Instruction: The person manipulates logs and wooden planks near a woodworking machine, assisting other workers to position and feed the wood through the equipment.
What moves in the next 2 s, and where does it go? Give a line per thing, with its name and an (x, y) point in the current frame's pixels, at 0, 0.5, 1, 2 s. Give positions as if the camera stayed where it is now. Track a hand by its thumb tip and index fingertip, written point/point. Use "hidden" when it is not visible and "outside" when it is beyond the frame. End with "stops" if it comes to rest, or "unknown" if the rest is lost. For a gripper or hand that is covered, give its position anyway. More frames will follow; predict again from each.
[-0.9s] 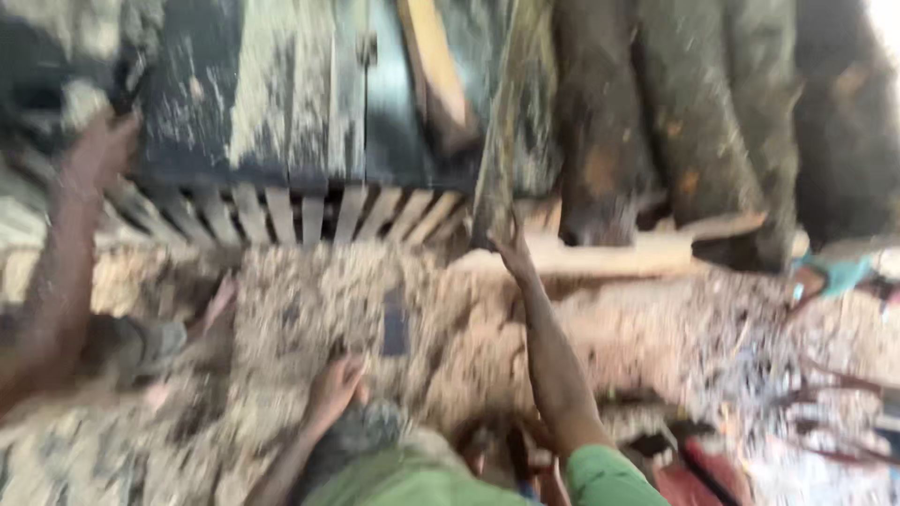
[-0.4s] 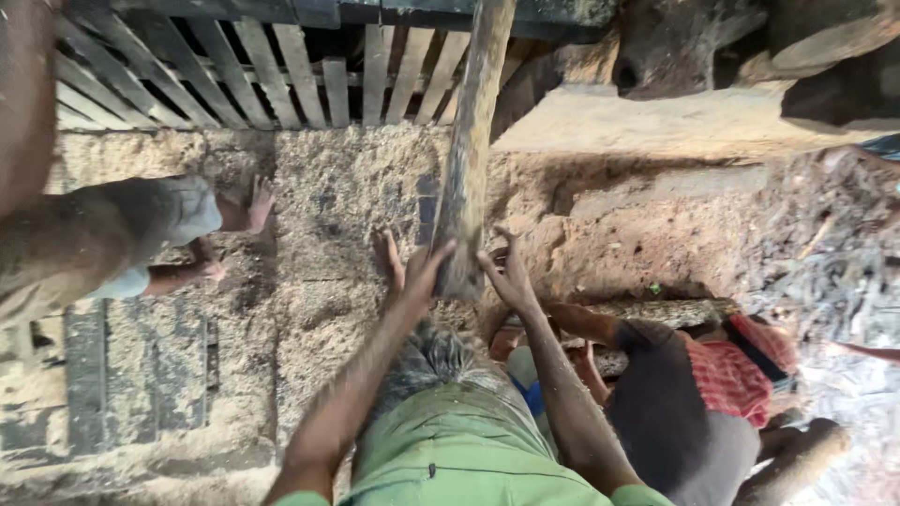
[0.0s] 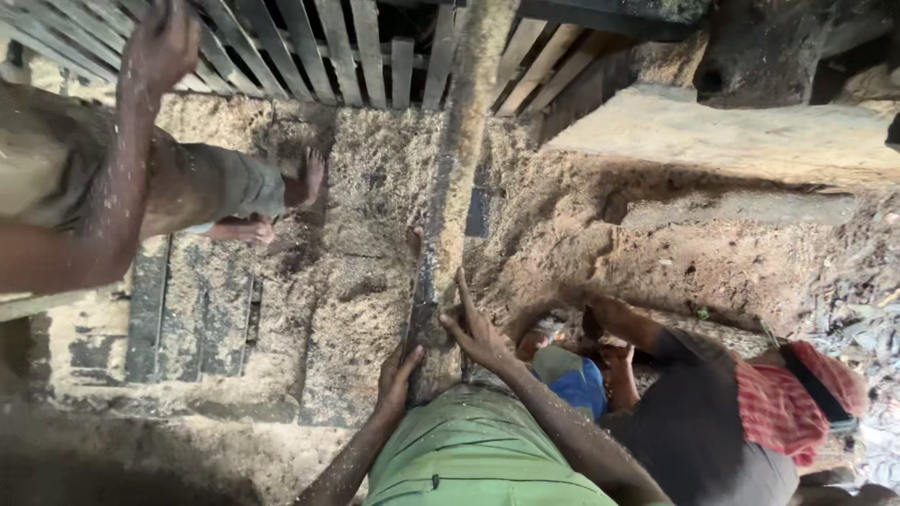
long bark-edged wooden slab: (458, 190) (411, 127) (418, 41) outside
left hand: (420, 348)/(422, 335) (388, 289)/(392, 276) (411, 211)/(384, 166) outside
right hand: (443, 315)/(466, 267) (402, 250)/(426, 201) (409, 154)/(444, 99) (488, 6)/outside

